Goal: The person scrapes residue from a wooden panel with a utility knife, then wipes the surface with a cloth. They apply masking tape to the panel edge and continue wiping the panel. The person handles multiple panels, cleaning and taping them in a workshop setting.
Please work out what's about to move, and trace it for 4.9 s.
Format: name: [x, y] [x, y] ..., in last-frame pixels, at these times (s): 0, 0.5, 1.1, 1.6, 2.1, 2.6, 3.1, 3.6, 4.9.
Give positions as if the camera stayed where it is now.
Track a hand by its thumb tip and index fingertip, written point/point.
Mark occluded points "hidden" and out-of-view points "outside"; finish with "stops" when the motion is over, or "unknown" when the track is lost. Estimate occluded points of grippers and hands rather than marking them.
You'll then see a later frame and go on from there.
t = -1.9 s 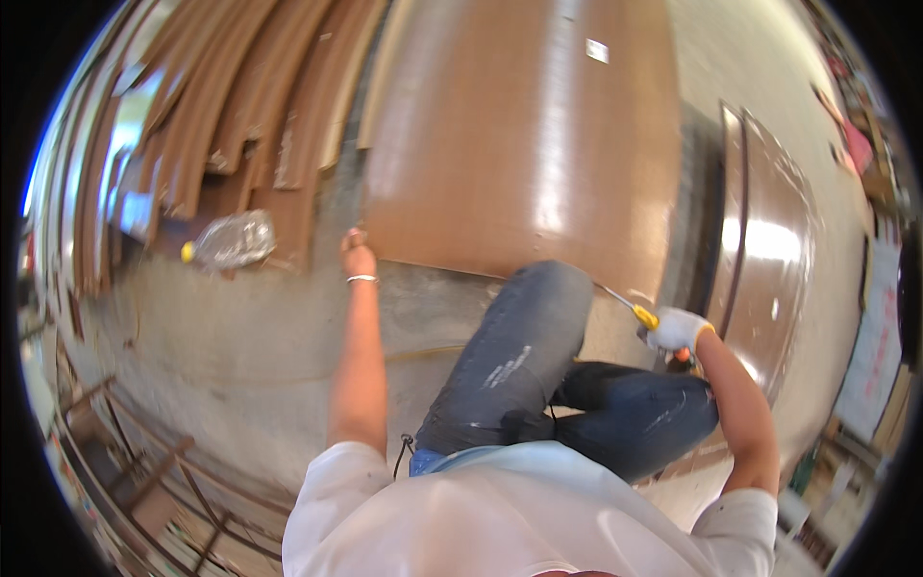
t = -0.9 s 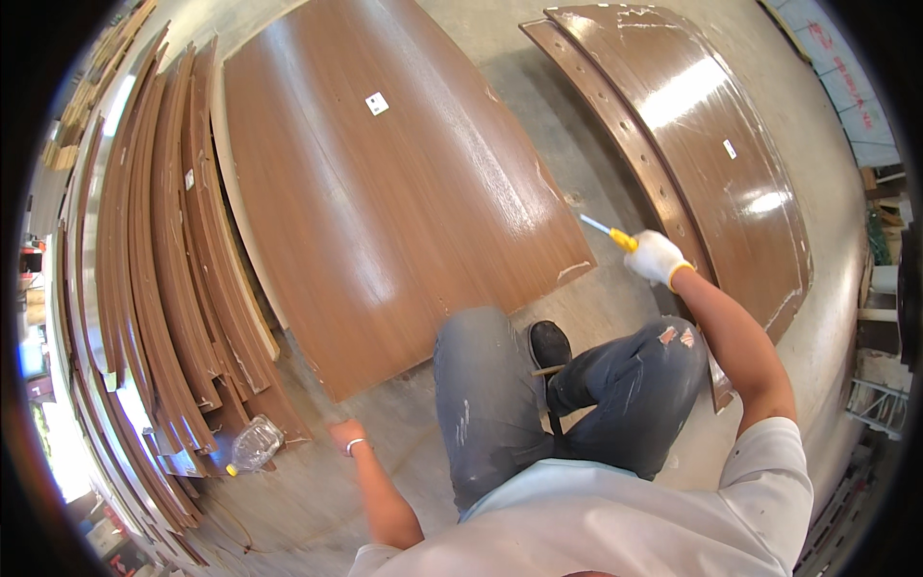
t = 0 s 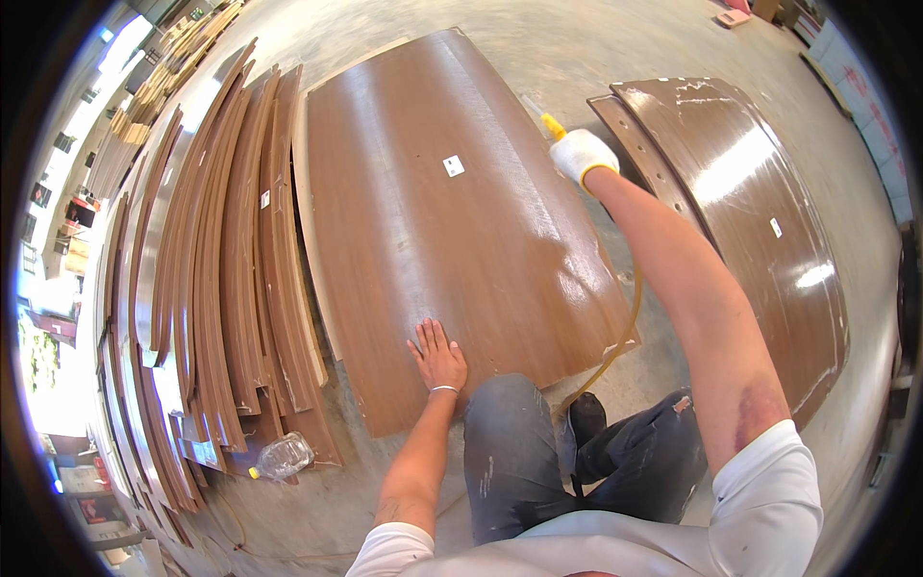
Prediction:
yellow air blow gun with hose: [554, 128] [582, 317] [765, 439] [743, 311] [627, 242] [426, 337] [434, 449] [547, 417] outside
left hand: [455, 344]/[434, 321] [443, 345]/[420, 326] [440, 345]/[417, 326] [441, 344]/[419, 326] [455, 347]/[427, 328] [474, 386]/[460, 372] outside outside outside/[460, 575]
right hand: [559, 155]/[565, 163] [589, 334]/[593, 328] [752, 428]/[750, 436] [722, 319]/[723, 327] [615, 267]/[610, 265] [438, 358]/[437, 354] [483, 454]/[450, 436] [552, 418]/[549, 410] [582, 526]/[573, 529]

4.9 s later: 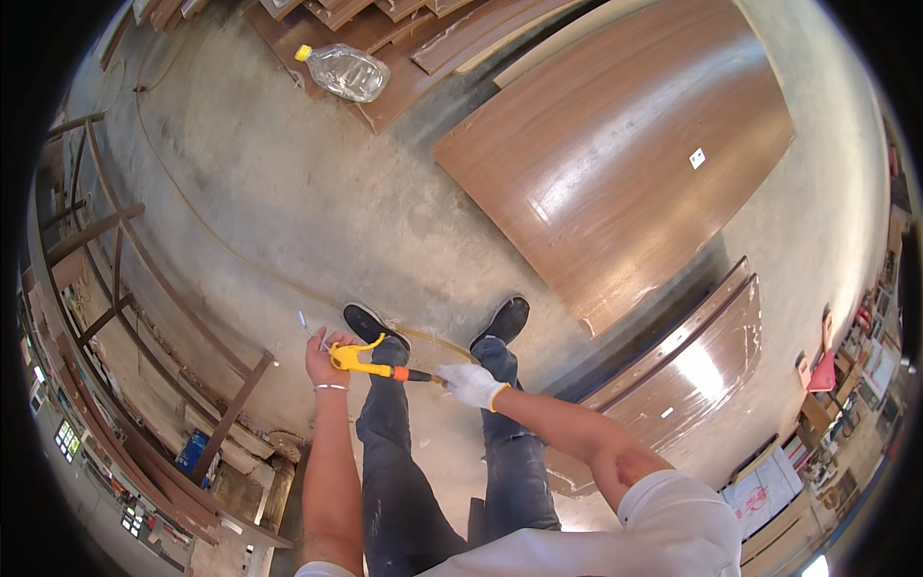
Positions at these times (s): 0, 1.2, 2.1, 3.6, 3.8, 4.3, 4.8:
yellow air blow gun with hose: [350, 356] [465, 202] [520, 268] [531, 264] [514, 271] [452, 294] [457, 302]
left hand: [318, 329]/[324, 318] [415, 419]/[418, 415] [407, 443]/[408, 437] [442, 482]/[441, 476] [445, 482]/[445, 477] [444, 479]/[445, 474] [459, 479]/[460, 475]
right hand: [446, 384]/[436, 377] [489, 258]/[494, 244] [487, 356]/[485, 345] [515, 291]/[519, 286] [505, 300]/[507, 294] [451, 324]/[448, 320] [495, 372]/[495, 368]

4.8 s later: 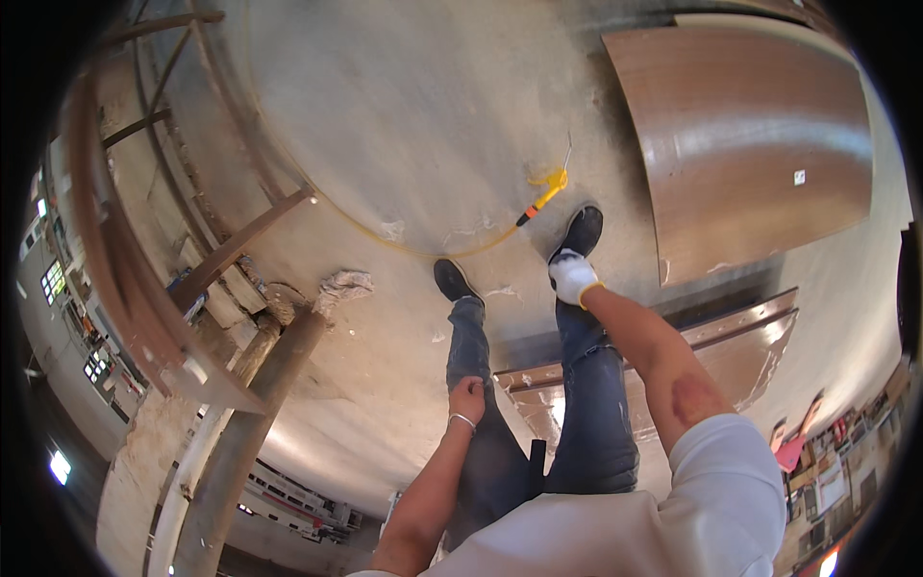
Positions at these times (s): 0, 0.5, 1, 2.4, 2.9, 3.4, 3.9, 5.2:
white cleaning cloth: hidden [88, 208] [88, 208] hidden [655, 326] [518, 267] [654, 173] [644, 110]
clear plastic bottle with yellow cap: outside outside outside outside outside outside [791, 95] outside
left hand: [478, 383]/[480, 381] [417, 362]/[410, 345] [121, 270]/[113, 259] unknown
right hand: [560, 280]/[559, 277] [679, 285]/[670, 269] [648, 301]/[637, 277] unknown

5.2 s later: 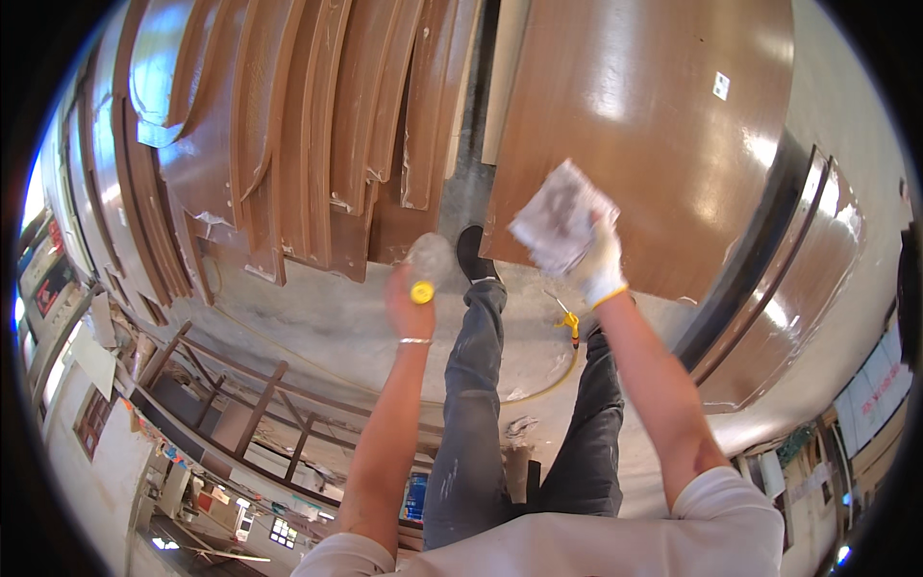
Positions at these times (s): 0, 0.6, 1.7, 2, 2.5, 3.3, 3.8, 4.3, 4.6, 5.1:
white cleaning cloth: [561, 216] [509, 199] [490, 245] [504, 177] [621, 265] [678, 298] [671, 291] [691, 265] [729, 296] [718, 222]
clear plastic bottle with yellow cap: [427, 267] [375, 248] [382, 253] stops
left hand: [428, 288]/[410, 266] [392, 277]/[360, 269] [522, 377]/[518, 358] [525, 383]/[524, 369] [521, 385]/[520, 372] [522, 351]/[523, 342] [669, 158]/[647, 120] [654, 182]/[648, 123] [661, 192]/[654, 138] [672, 197]/[645, 154]
right hand: [600, 205]/[572, 198] [504, 170]/[500, 150] [503, 268]/[484, 255] [510, 218]/[497, 199] [628, 289]/[612, 273] [672, 315]/[672, 298] [655, 301]/[669, 285] [683, 284]/[686, 263] [745, 294]/[732, 281] [727, 238]/[717, 232]

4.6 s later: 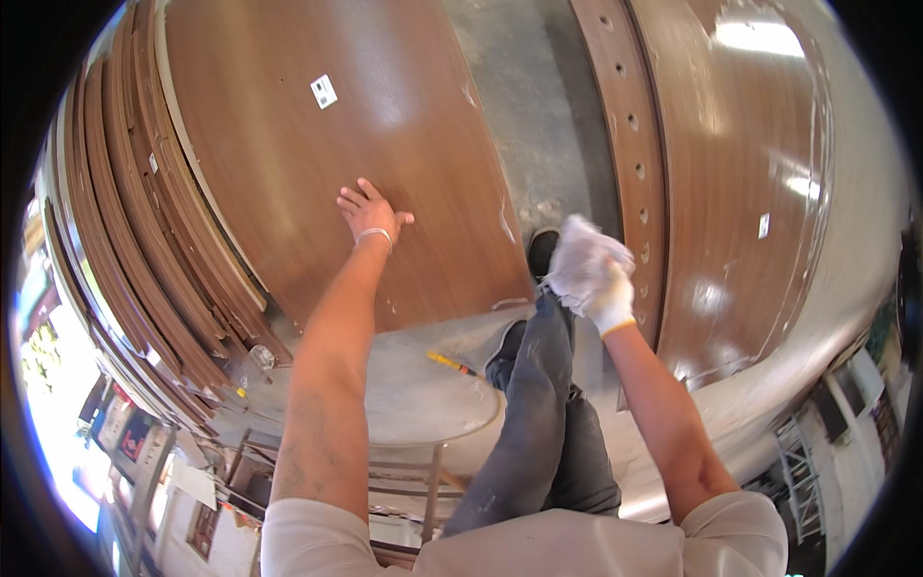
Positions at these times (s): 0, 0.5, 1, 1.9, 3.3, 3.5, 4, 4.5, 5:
white cleaning cloth: [584, 263] [498, 189] outside outside outside hidden hidden outside hidden
left hand: [408, 212]/[356, 176] [406, 214]/[370, 191] [277, 57]/[256, 65] outside/[228, 10] [247, 2]/[214, 14] [245, 9]/[213, 17] [241, 9]/[211, 18] outside/[232, 1] outside
right hand: [608, 248]/[590, 237] [519, 199]/[507, 200] outside outside outside outside outside outside outside

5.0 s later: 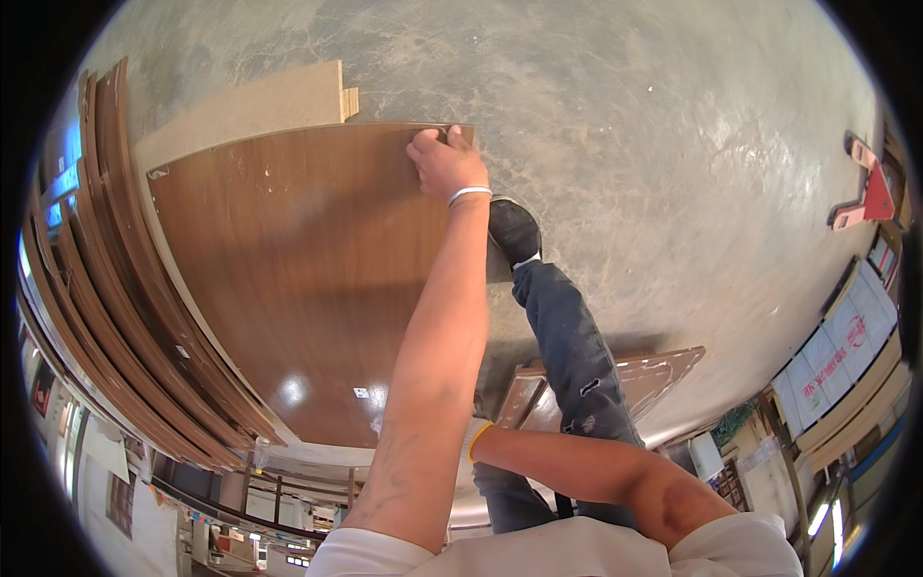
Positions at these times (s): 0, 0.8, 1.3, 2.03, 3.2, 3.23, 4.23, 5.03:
white cleaning cloth: hidden hidden hidden hidden [440, 97] [429, 98] [415, 111] [214, 276]
left hand: [455, 128]/[435, 135] [510, 162]/[507, 157] [469, 139]/[457, 141] [526, 228]/[526, 223] [470, 366]/[455, 337] [504, 381]/[483, 345] [364, 377]/[331, 384] [362, 370]/[328, 388]
right hand: [413, 432]/[412, 440] [422, 430]/[427, 426] [434, 396]/[425, 390] [444, 432]/[444, 428] [456, 155]/[455, 123] [446, 136]/[430, 101] [423, 142]/[414, 105] [226, 274]/[215, 272]

